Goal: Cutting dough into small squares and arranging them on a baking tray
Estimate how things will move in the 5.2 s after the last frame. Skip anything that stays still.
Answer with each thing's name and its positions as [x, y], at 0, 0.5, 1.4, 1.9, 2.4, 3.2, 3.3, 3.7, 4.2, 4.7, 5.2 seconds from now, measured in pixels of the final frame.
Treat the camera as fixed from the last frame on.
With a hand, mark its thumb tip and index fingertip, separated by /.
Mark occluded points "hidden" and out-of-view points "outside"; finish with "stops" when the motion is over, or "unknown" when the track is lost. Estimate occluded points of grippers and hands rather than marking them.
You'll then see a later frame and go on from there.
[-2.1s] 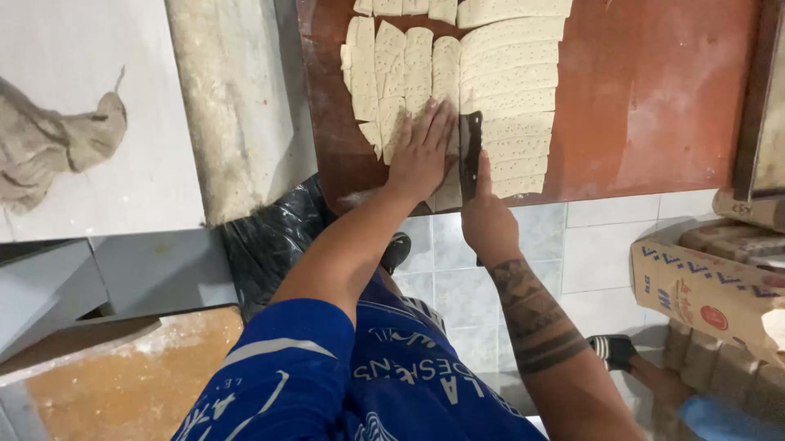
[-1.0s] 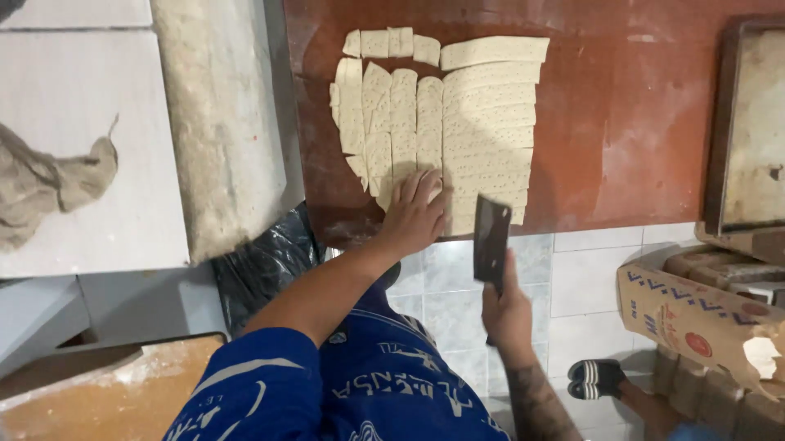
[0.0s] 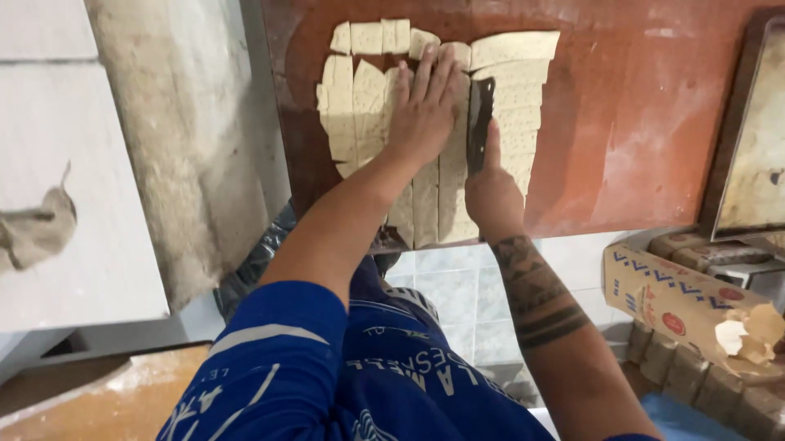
steel cleaver: [480, 125] [480, 190] [473, 282] [525, 125] [515, 53] [502, 188] [503, 190] [499, 229] [506, 288] [547, 72] [544, 61]
left hand: [448, 106]/[458, 61] [463, 204]/[462, 159] [456, 232]/[464, 193] [489, 114]/[499, 68] [492, 109]/[489, 60] [487, 192]/[486, 149] [489, 201]/[485, 168] [485, 227]/[484, 185] [492, 236]/[492, 189] [506, 112]/[518, 61] [508, 114]/[516, 60]
right hand: [480, 181]/[497, 124] [474, 237]/[494, 187] [476, 325]/[488, 283] [521, 174]/[546, 124] [512, 109]/[536, 49] [501, 238]/[519, 189] [499, 238]/[520, 191] [498, 275]/[515, 228] [511, 331]/[531, 290] [543, 130]/[566, 72] [538, 117]/[560, 59]

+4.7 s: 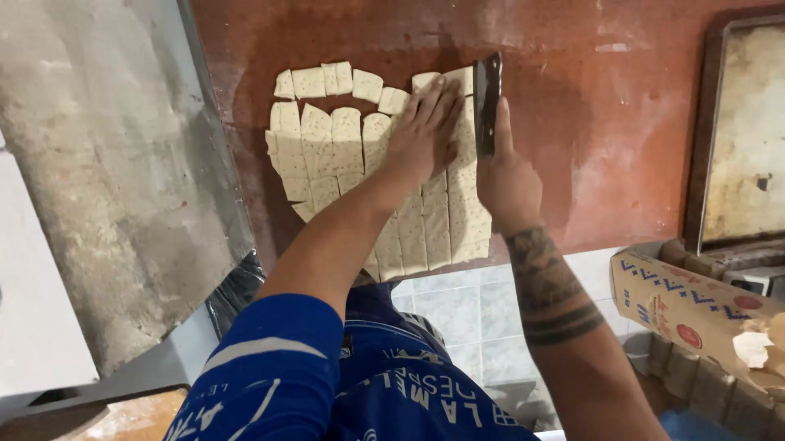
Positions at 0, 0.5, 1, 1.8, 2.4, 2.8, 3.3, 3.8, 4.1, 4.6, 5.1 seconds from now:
steel cleaver: [487, 104] [481, 94] [486, 138] [484, 209] [482, 287] [493, 395] [579, 331] [563, 282] [584, 254] [563, 224] [542, 270]
bunch of dough scraps: hidden hidden [287, 82] [287, 82] [287, 82] [287, 82] [287, 82] [285, 74] [237, 88] [311, 211] [337, 246]
left hand: [459, 142]/[464, 94] [464, 143]/[463, 92] [468, 200]/[470, 151] [476, 252]/[470, 214] [464, 241]/[471, 205] [428, 285]/[438, 265] [303, 220]/[302, 213] [288, 79]/[285, 65] [240, 89]/[237, 94] [318, 211]/[314, 201] [349, 261]/[345, 243]
right hand: [491, 161]/[506, 103] [483, 149]/[498, 92] [490, 195]/[505, 137] [484, 259]/[504, 211] [486, 332]/[498, 286] [488, 420]/[503, 396] [562, 359]/[559, 367] [550, 323]/[570, 304] [565, 300]/[601, 283] [545, 276]/[560, 251] [527, 322]/[541, 296]

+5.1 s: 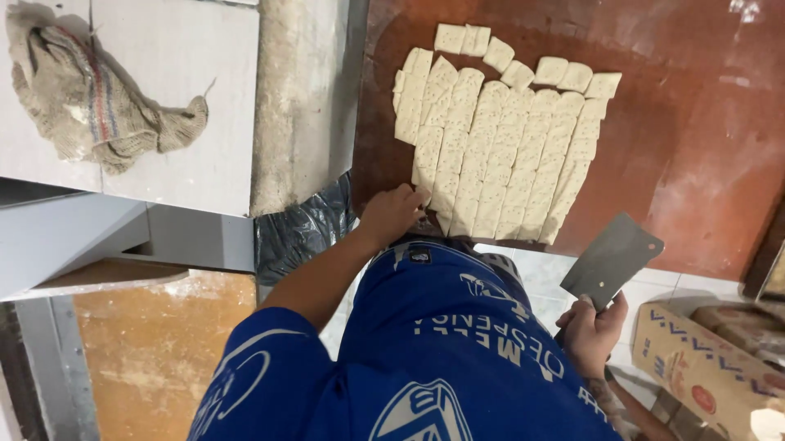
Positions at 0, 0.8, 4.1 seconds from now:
steel cleaver: [611, 261] [627, 338] hidden
bunch of dough scraps: [420, 196] [445, 230] outside
left hand: [422, 215]/[425, 197] [434, 227]/[431, 223] outside
right hand: [585, 302]/[601, 286] [601, 369]/[605, 360] outside

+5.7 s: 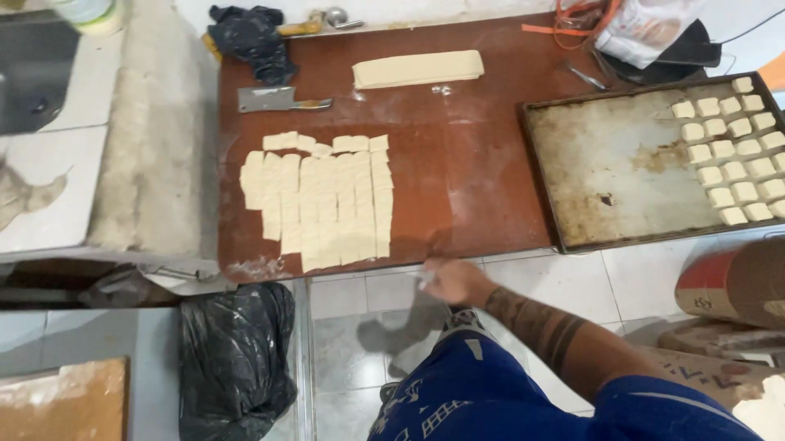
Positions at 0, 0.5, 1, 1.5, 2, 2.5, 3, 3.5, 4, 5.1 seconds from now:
stained metal baking tray: [669, 162] [631, 146] [537, 150] [526, 159] stops
small stack of dough squares: [379, 143] [379, 143] [379, 143] [374, 145] [378, 148] [414, 143] [449, 215] [469, 210] [540, 200] [560, 226]
dough square: [381, 175] [381, 175] [381, 175] [381, 175] [381, 175] [381, 175] [384, 182] [383, 187] [423, 189] [534, 228]
right hand: [425, 287]/[425, 275] [522, 190]/[536, 195] [411, 194]/[427, 201] [384, 144]/[380, 137] [382, 158]/[380, 153] [414, 150]/[422, 147] [454, 226]/[460, 218] [472, 217]/[473, 204] [548, 205]/[542, 194] [566, 232]/[559, 224]

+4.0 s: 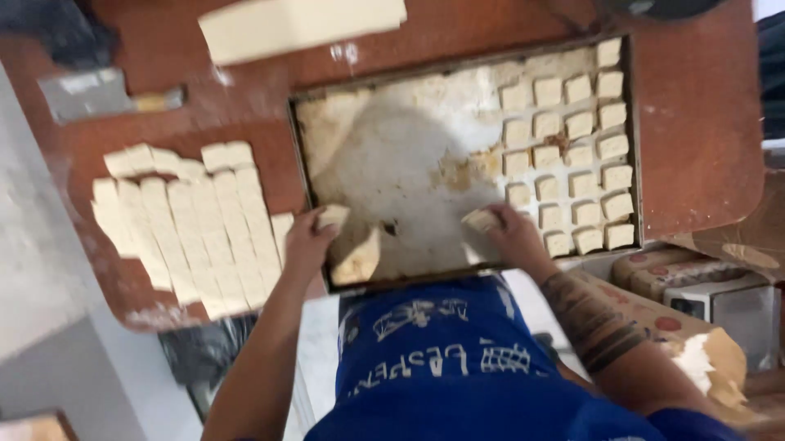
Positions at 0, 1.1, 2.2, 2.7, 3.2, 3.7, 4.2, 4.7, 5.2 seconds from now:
small stack of dough squares: [478, 220] [500, 250] hidden hidden hidden [496, 255] stops
dough square: [332, 218] [468, 256] hidden hidden [464, 257] stops
dough square: [282, 224] [282, 224] [292, 241] [287, 247] [420, 204] [487, 207] [489, 203] stops
dough square: hidden [291, 249] [291, 249] [290, 274] [336, 232] [466, 209] [463, 207] stops
dough square: hidden [294, 257] [294, 257] [294, 257] [294, 257] [294, 257] [294, 257] [286, 257] [316, 242]
left hand: [339, 223]/[328, 206] [467, 256]/[464, 246] [284, 243]/[278, 233] [287, 275]/[285, 264] [340, 245]/[333, 231] [462, 212]/[467, 203] [382, 238]/[384, 226] [295, 287]/[283, 270] [299, 283]/[293, 273]
right hand: [488, 227]/[485, 205] [507, 256]/[503, 240] [303, 244]/[305, 230] [295, 246]/[294, 240] [427, 216]/[429, 195] [494, 211]/[489, 197] [448, 222]/[443, 201] [300, 252]/[301, 254] [332, 244]/[331, 232]

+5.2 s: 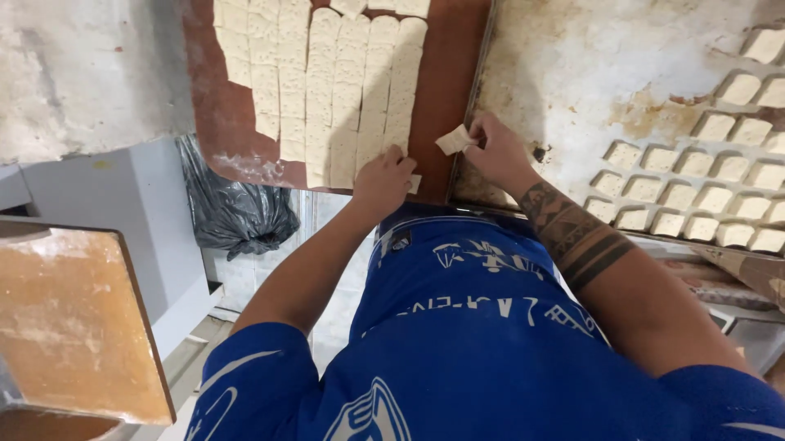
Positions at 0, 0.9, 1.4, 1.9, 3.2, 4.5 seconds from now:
dough square: [454, 141] [678, 133] [668, 128] stops
dough square: [402, 165] [632, 128] [629, 126] [629, 101] hidden hidden
dough square: [413, 184] [413, 184] [413, 184] [430, 128] [613, 133] hidden
left hand: [408, 180]/[405, 167] [627, 133]/[631, 120] [600, 119]/[602, 97] [425, 133]/[417, 126] [606, 144]/[603, 129] [475, 208]/[467, 184]
right hand: [471, 149]/[473, 135] [688, 139]/[683, 124] [673, 143]/[679, 117] [622, 131]/[628, 118] [720, 88]/[699, 100] [779, 28]/[784, 23]

